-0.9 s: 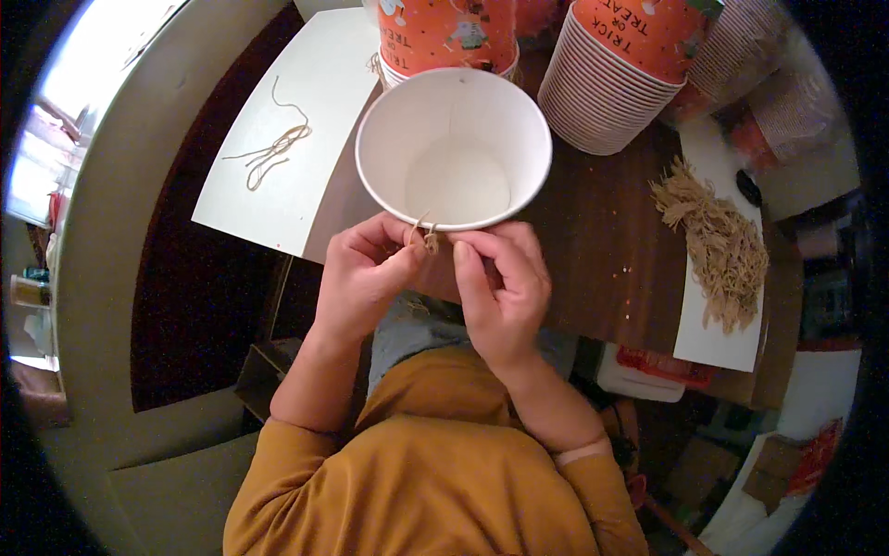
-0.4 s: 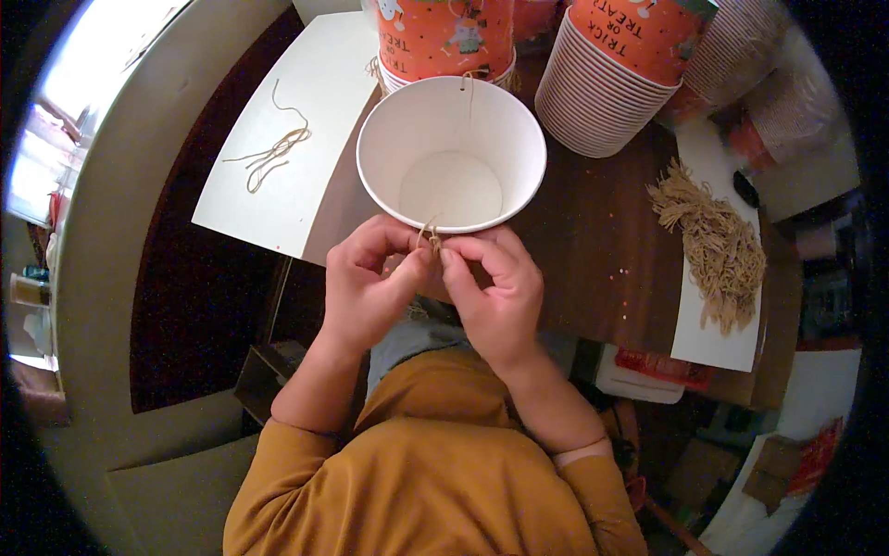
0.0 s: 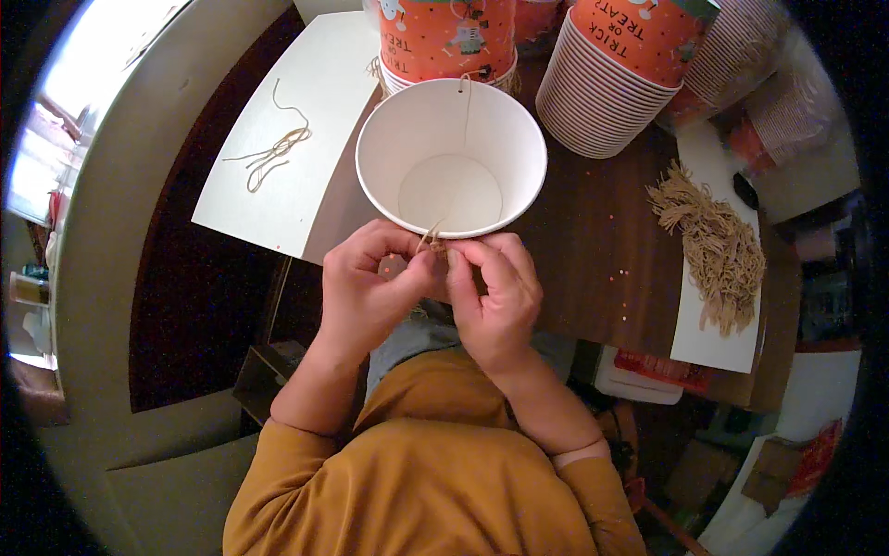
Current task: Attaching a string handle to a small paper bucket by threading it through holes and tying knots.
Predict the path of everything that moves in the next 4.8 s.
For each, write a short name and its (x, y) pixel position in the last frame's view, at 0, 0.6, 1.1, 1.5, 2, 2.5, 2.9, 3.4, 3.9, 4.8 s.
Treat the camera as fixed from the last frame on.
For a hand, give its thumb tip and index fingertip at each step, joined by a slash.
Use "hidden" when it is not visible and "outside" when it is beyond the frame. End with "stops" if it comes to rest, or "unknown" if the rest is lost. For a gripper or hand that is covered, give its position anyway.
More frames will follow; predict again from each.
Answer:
tan twine string: (433, 243) (429, 245) (432, 240) (439, 244) (437, 242) (446, 245) (456, 249) (447, 244) (453, 244) (458, 253)
left hand: (427, 255)/(420, 252) (424, 260)/(422, 253) (428, 255)/(417, 243) (427, 254)/(417, 246) (427, 253)/(419, 242) (438, 256)/(431, 250) (447, 258)/(441, 253) (438, 259)/(428, 252) (436, 259)/(429, 250) (443, 262)/(442, 249)
right hand: (452, 257)/(456, 243) (445, 271)/(454, 254) (446, 251)/(443, 251) (462, 251)/(457, 247) (452, 259)/(456, 248) (474, 263)/(476, 256) (474, 257)/(480, 247) (455, 255)/(447, 245) (462, 249)/(456, 246) (469, 257)/(467, 259)

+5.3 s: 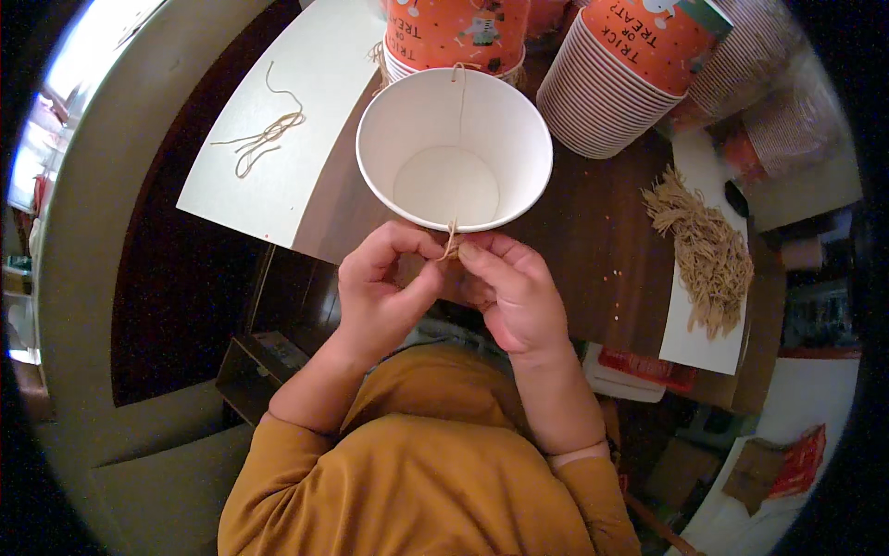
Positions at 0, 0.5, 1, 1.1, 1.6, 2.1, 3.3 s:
orange Halloween paper bucket with white interior: (453, 150) (454, 151) (446, 150) (442, 148) (432, 146) (437, 153) outside
tan twine string: (451, 246) (450, 242) (454, 253) (452, 253) (444, 245) (436, 254) (341, 261)
left hand: (437, 263)/(434, 250) (438, 262)/(434, 252) (442, 277)/(436, 270) (441, 280)/(435, 273) (424, 272)/(424, 268) (429, 282)/(429, 290) (149, 141)/(191, 39)
right hand: (468, 237)/(449, 231) (462, 248)/(449, 243) (480, 233)/(458, 229) (481, 228)/(459, 228) (472, 246)/(484, 219) (447, 263)/(452, 243) outside

